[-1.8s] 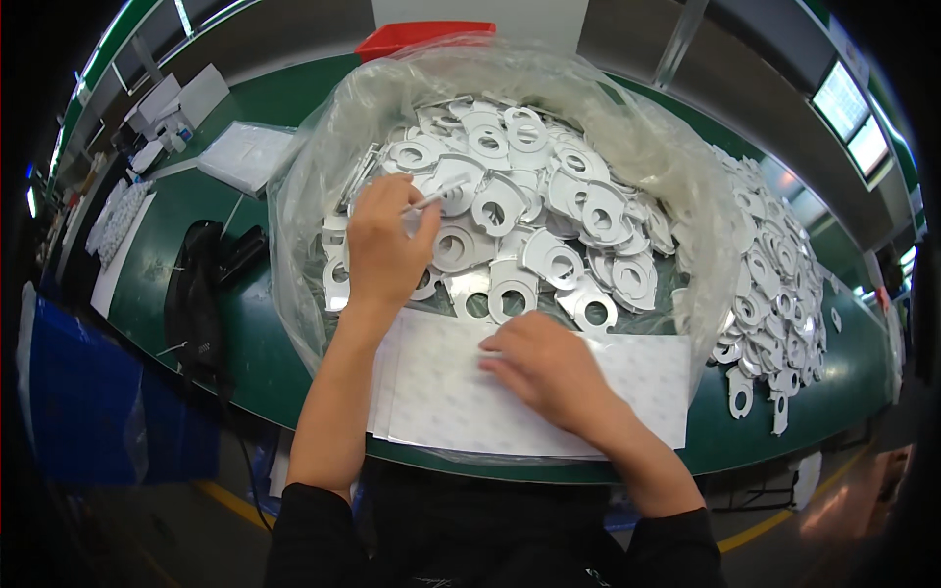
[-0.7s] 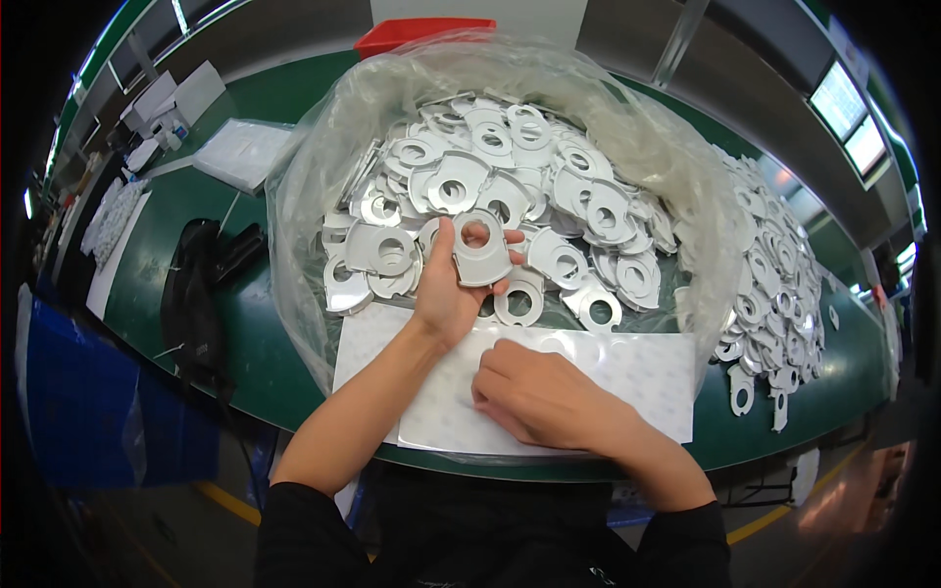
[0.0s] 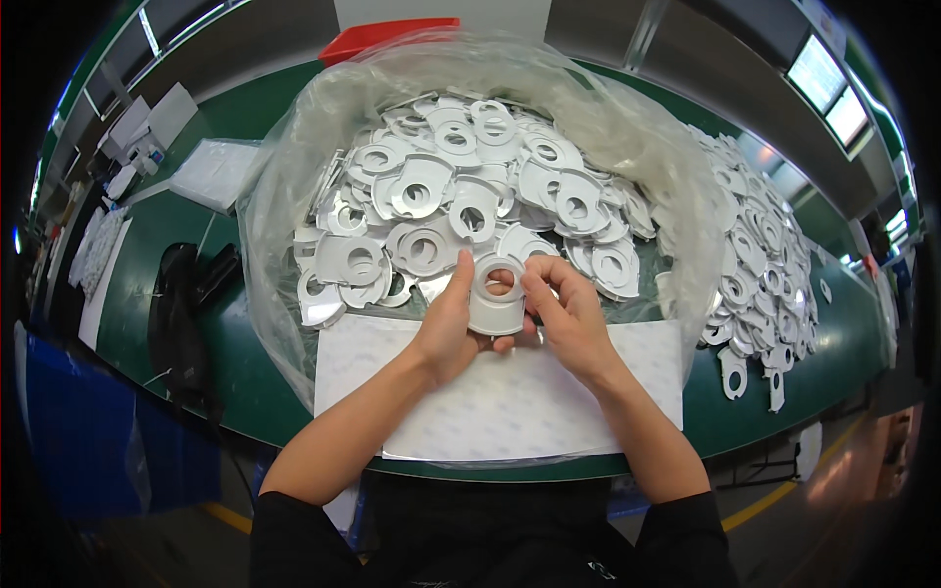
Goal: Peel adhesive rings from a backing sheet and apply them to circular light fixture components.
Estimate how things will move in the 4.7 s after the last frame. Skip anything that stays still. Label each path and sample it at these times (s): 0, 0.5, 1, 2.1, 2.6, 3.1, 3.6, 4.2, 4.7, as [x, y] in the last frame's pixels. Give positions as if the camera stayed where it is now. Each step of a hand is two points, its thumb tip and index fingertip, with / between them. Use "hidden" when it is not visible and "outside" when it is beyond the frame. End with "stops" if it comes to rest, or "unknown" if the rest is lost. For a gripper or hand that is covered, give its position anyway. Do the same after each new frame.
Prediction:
white plastic fixture plate: [497, 295] [496, 295] [497, 297] [495, 298] [494, 300] [509, 312] [509, 312] [521, 290] hidden
clear adhesive ring: [500, 279] [500, 280] [499, 281] [495, 281] [495, 283] [510, 297] [514, 298] [533, 276] hidden
left hand: [459, 250]/[517, 278] [459, 249]/[515, 281] [458, 249]/[515, 283] [499, 278]/[518, 286] [499, 290]/[511, 280] [511, 288]/[527, 292] [466, 250]/[534, 293] [473, 244]/[525, 262] [416, 226]/[416, 206]
right hand: [525, 278]/[522, 283] [524, 278]/[521, 285] [525, 278]/[521, 286] [521, 282]/[520, 290] [525, 286]/[517, 278] [530, 283]/[538, 295] [508, 309]/[551, 307] [569, 264]/[570, 274] [630, 241]/[629, 215]

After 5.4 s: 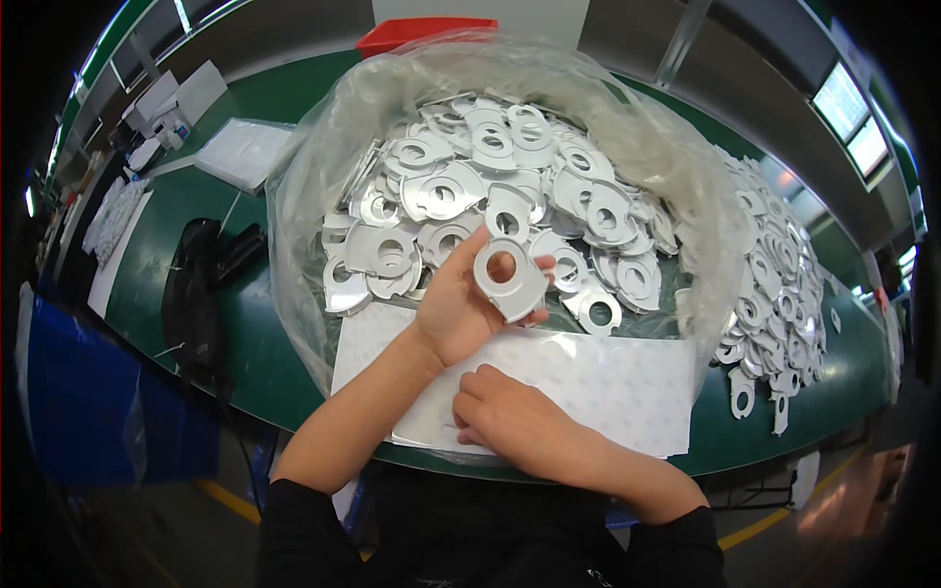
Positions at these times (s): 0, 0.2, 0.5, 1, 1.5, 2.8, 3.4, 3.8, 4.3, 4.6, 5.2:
white plastic fixture plate: [509, 278] [520, 279] [519, 283] [524, 294] [531, 301] [525, 299] [521, 298] [522, 299] [522, 300] [520, 301] [538, 318]
clear adhesive ring: hidden hidden hidden [566, 262] [570, 264] [538, 279] [527, 283] [525, 283] [523, 282] [523, 284] [540, 304]
left hand: [477, 225]/[528, 249] [485, 236]/[543, 264] [481, 240]/[541, 265] [497, 250]/[543, 283] [544, 285]/[551, 293] [470, 243]/[541, 299] [469, 244]/[541, 296] [481, 248]/[540, 296] [523, 292]/[534, 283] [525, 294]/[534, 275] [543, 308]/[551, 290]
right hand: [469, 436]/[471, 416] [473, 437]/[475, 420] [552, 372]/[559, 365] [592, 258]/[579, 265] [594, 261]/[583, 266] [565, 278]/[561, 285] [551, 289]/[549, 297] [548, 290]/[548, 298] [545, 295]/[549, 298] [557, 286]/[554, 275] [558, 289]/[564, 299]

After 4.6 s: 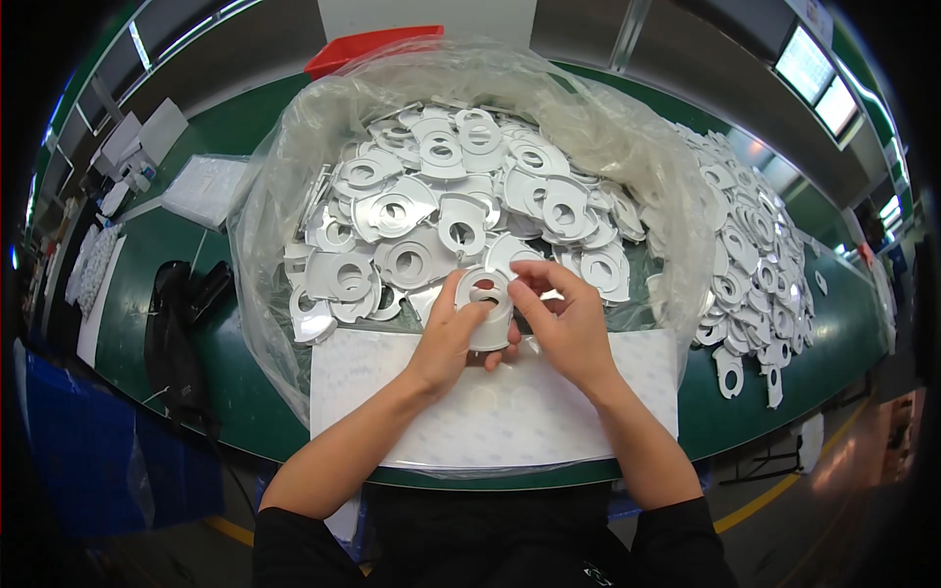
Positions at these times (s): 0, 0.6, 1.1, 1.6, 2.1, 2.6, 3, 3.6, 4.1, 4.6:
white plastic fixture plate: [484, 309] [503, 324] [503, 325] [497, 321] [495, 321] [493, 315] [494, 310] [700, 192] hidden hidden
white plastic fixture plate: [338, 275] [338, 275] [338, 275] [338, 275] hidden hidden hidden hidden [347, 260] [475, 298]
clear adhesive ring: [484, 291] [504, 309] [508, 310] [504, 307] [504, 301] [497, 297] [498, 296] hidden hidden hidden
left hand: [487, 302]/[495, 281] [506, 314]/[514, 293] [464, 269]/[515, 284] [458, 260]/[519, 289] [453, 261]/[516, 287] [448, 270]/[505, 271] [446, 270]/[500, 269] [414, 268]/[400, 232] [365, 265]/[349, 231] [448, 251]/[513, 280]
right hand: [518, 289]/[515, 278] [521, 292]/[529, 302] [502, 319]/[546, 313] [532, 301]/[538, 302] [530, 304]/[528, 300] [520, 312]/[516, 292] [495, 322]/[515, 288] [720, 223]/[710, 212] [445, 426]/[428, 410] [417, 443]/[402, 415]

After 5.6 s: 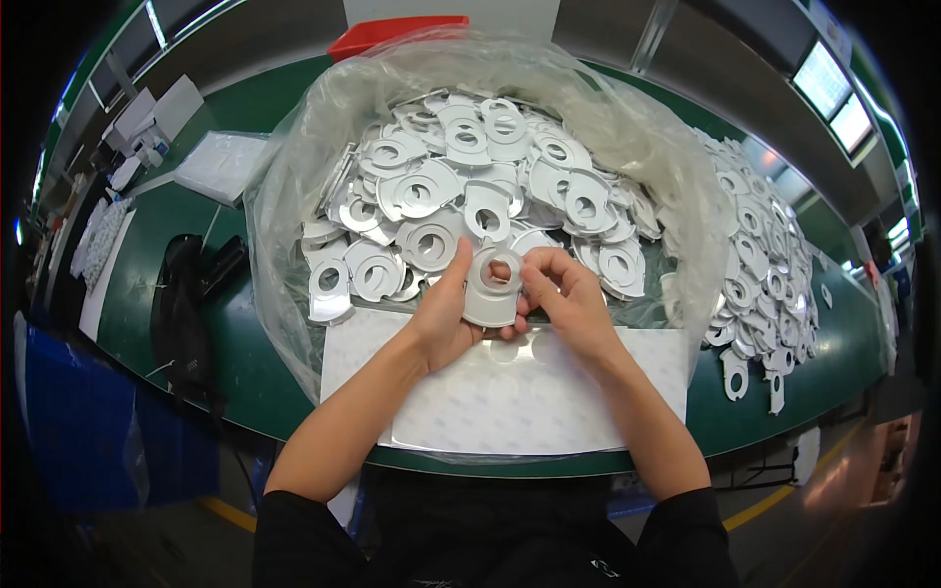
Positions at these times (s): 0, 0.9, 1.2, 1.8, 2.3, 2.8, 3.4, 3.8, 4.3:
white plastic fixture plate: [493, 287] [490, 289] [491, 289] [490, 291] [494, 292] [504, 306] [501, 309] [552, 255] hidden
white plastic fixture plate: [329, 288] [329, 288] [329, 288] [329, 288] [329, 288] [329, 288] [329, 288] [329, 288] [303, 254]
clear adhesive ring: [498, 272] [493, 273] [494, 274] [491, 275] [495, 276] [508, 292] [507, 294] [572, 244] hidden
left hand: [460, 238]/[514, 277] [455, 237]/[516, 279] [457, 237]/[511, 281] [454, 236]/[507, 283] [452, 238]/[516, 283] [473, 250]/[533, 310] [462, 240]/[516, 306] [477, 254]/[501, 256] [352, 295]/[316, 265]
right hand: [527, 270]/[524, 275] [518, 277]/[516, 282] [516, 278]/[516, 284] [513, 284]/[515, 283] [524, 273]/[522, 266] [516, 280]/[542, 295] [525, 294]/[544, 293] [619, 243]/[611, 246] [506, 334]/[501, 311]

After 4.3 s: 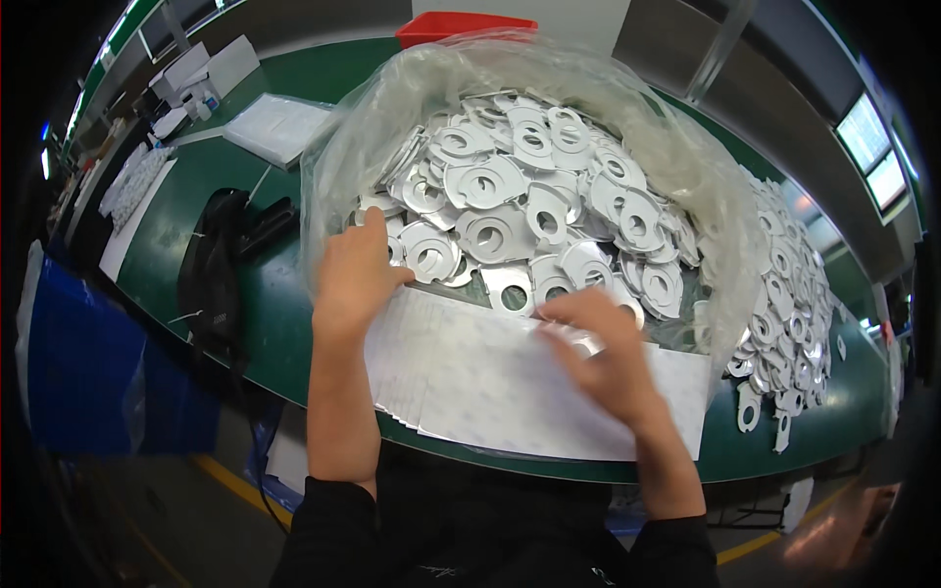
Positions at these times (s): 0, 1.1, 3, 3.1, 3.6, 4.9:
white plastic fixture plate: [363, 223] [543, 284] [541, 291] [543, 290] [542, 288] [550, 311]
clear adhesive ring: hidden hidden [547, 276] [548, 275] [544, 273] [557, 298]
left hand: [405, 272]/[374, 236] [526, 238]/[570, 263] [516, 242]/[557, 282] [516, 242]/[559, 283] [511, 239]/[560, 277] [521, 242]/[567, 310]
right hand: [558, 333]/[557, 310] [479, 407]/[478, 393] [567, 284]/[565, 289] [568, 284]/[566, 290] [572, 286]/[580, 272] [580, 296]/[589, 307]

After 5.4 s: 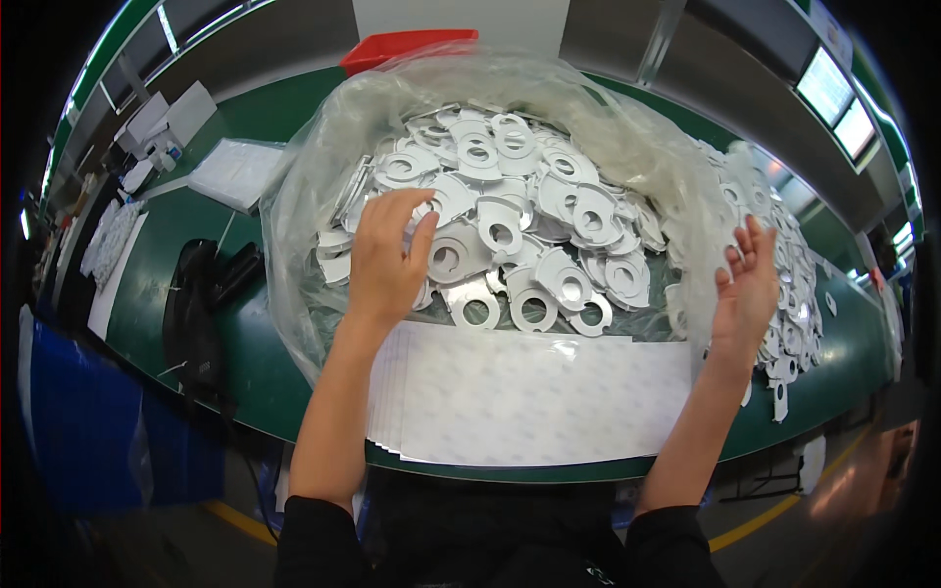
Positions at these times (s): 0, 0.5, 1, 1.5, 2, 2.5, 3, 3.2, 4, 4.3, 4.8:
white plastic fixture plate: [456, 253] [456, 253] [426, 223] [385, 270] [398, 268] [410, 309] [512, 312] stops
left hand: [441, 223]/[433, 195] [443, 233]/[430, 213] [440, 230]/[428, 221] [405, 213]/[416, 232] [438, 285]/[427, 268] [413, 345]/[415, 310] [480, 266]/[536, 289] [478, 267]/[532, 294] [476, 269]/[533, 302] stops
right hand: [761, 225]/[739, 221] [456, 370]/[447, 349] [445, 353]/[433, 332] [447, 364]/[440, 354] [449, 361]/[440, 347] [473, 448]/[472, 435] [550, 300]/[550, 301] [544, 304]/[542, 311] [534, 314]/[535, 321] stops

